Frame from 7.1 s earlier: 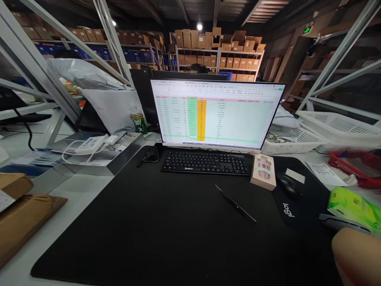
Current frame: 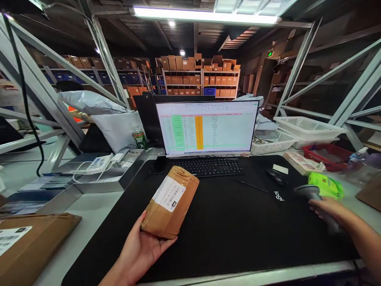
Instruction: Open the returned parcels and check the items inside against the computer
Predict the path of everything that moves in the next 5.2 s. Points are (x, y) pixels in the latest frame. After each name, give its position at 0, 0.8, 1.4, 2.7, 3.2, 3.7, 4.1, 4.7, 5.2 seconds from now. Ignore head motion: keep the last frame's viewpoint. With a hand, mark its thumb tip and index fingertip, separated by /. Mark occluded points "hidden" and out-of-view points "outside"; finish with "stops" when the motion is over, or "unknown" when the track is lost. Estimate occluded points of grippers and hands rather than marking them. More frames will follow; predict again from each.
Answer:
small brown cardboard parcel: (170, 202) (181, 208) (178, 225) (175, 226) (177, 225) (177, 225) (175, 228) stops
grey barcode scanner: (317, 203) (262, 202) (320, 205) (318, 209) stops
thin black utility knife: (254, 187) (254, 187) (254, 187) (254, 187) (254, 187) (234, 185) (171, 206) (168, 209) (194, 214)
left hand: (153, 213)/(160, 210) (163, 217)/(167, 212) (154, 239)/(154, 209) (182, 247)/(179, 223) (181, 245)/(176, 232) (177, 244)/(174, 236) (173, 243)/(172, 237) (173, 243)/(169, 238) (174, 240)/(168, 236)
right hand: (304, 196)/(311, 205) (264, 217)/(259, 210) (320, 204)/(330, 208) (270, 178)/(269, 172) (259, 191)/(259, 184) (237, 192)/(233, 188) (175, 203)/(180, 207) (180, 208)/(172, 208) (210, 215)/(203, 215)

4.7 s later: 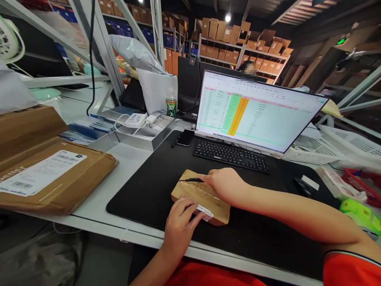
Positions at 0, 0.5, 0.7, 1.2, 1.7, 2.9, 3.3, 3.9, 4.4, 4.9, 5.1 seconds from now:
small brown cardboard parcel: (201, 198) (202, 197) (204, 196) (202, 198) (204, 197) (201, 206) (210, 199) (199, 203) (199, 193) (202, 185) (201, 185)
pink retail box with blue item: hidden hidden hidden hidden hidden (201, 201) (201, 201) (201, 201) (201, 188) (202, 179) (201, 179)
thin black utility knife: (194, 180) (219, 193) (226, 192) (197, 185) (242, 203) (212, 176) (221, 172) (236, 207) (263, 186) (260, 212) (227, 212)
left hand: (200, 211)/(198, 206) (202, 209)/(197, 203) (195, 207)/(191, 191) (192, 203)/(186, 194) (188, 209)/(194, 190) (195, 228)/(200, 210) (203, 197)/(205, 193) (211, 187)/(210, 181) (201, 171)/(200, 163) (194, 172)/(176, 155) (195, 172)/(178, 157)
right hand: (211, 184)/(201, 181) (244, 201)/(234, 198) (254, 197)/(235, 189) (215, 190)/(212, 191) (276, 206)/(255, 203) (214, 184)/(214, 181) (221, 177)/(220, 174) (259, 211)/(250, 202) (278, 192)/(270, 185) (278, 222)/(265, 208) (246, 226)/(233, 218)

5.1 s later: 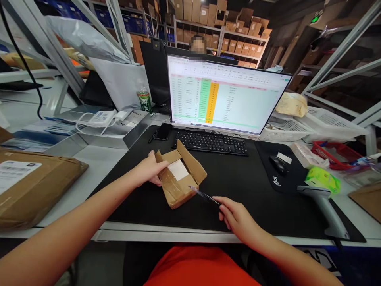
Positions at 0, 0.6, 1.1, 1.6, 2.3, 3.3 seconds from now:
small brown cardboard parcel: (180, 176) (178, 177) (175, 179) (180, 178) (174, 175) (170, 174)
thin black utility knife: (207, 196) (205, 195) (240, 176) (235, 169) (244, 178) (244, 178)
left hand: (170, 164)/(152, 151) (157, 164)/(153, 152) (149, 174)/(144, 155) (170, 171)/(173, 161) (154, 149)/(155, 143) (171, 192)/(168, 179)
right hand: (218, 205)/(210, 200) (223, 210)/(212, 198) (252, 180)/(246, 176) (246, 169)/(238, 166) (190, 181)/(199, 184) (178, 186)/(187, 168)

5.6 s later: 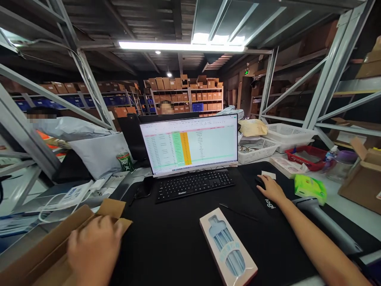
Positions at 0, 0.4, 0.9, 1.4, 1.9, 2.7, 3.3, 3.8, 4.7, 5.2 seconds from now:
small brown cardboard parcel: (60, 248) (85, 229) stops
left hand: (124, 220)/(119, 224) (182, 193)/(183, 189) (174, 195)/(171, 191) (173, 194)/(162, 190) (175, 194)/(168, 189) (176, 197)/(176, 191) (171, 197)/(162, 195) (172, 202)/(161, 195) (174, 198)/(169, 191) (179, 197)/(172, 190)
right hand: (260, 184)/(259, 175) (263, 183)/(260, 177) (263, 184)/(261, 178) (230, 183)/(227, 180) (188, 189)/(185, 183) (184, 187)/(186, 183) (199, 181)/(200, 175) (200, 181)/(201, 176) (189, 193)/(186, 184) (191, 189)/(189, 181)

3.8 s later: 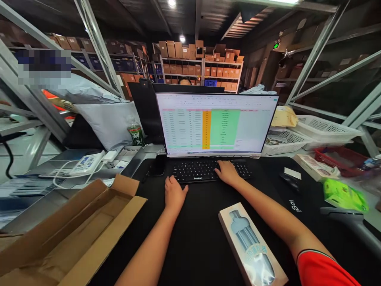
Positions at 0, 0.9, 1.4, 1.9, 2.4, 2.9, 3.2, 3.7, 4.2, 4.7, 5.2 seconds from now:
black computer mouse: (290, 183) (290, 183) (290, 183) (290, 183) (290, 183) (290, 183) (290, 183) (283, 175) (285, 181) stops
left hand: (183, 185)/(173, 176) (186, 182)/(181, 174) (191, 181)/(184, 173) (188, 180)/(183, 176) (187, 179)/(182, 175) (189, 178)/(181, 170) (195, 183)/(194, 179) (188, 179)/(184, 172) (189, 182)/(189, 176) (191, 182)/(192, 178) (191, 183)/(192, 179)
right hand: (215, 168)/(216, 163) (202, 179)/(200, 169) (205, 175)/(204, 167) (206, 173)/(204, 166) (202, 172)/(203, 165) (215, 169)/(216, 164) (214, 172)/(215, 164) (277, 176)/(279, 170) (281, 181)/(283, 174) (280, 181)/(281, 176) (280, 182)/(280, 176)

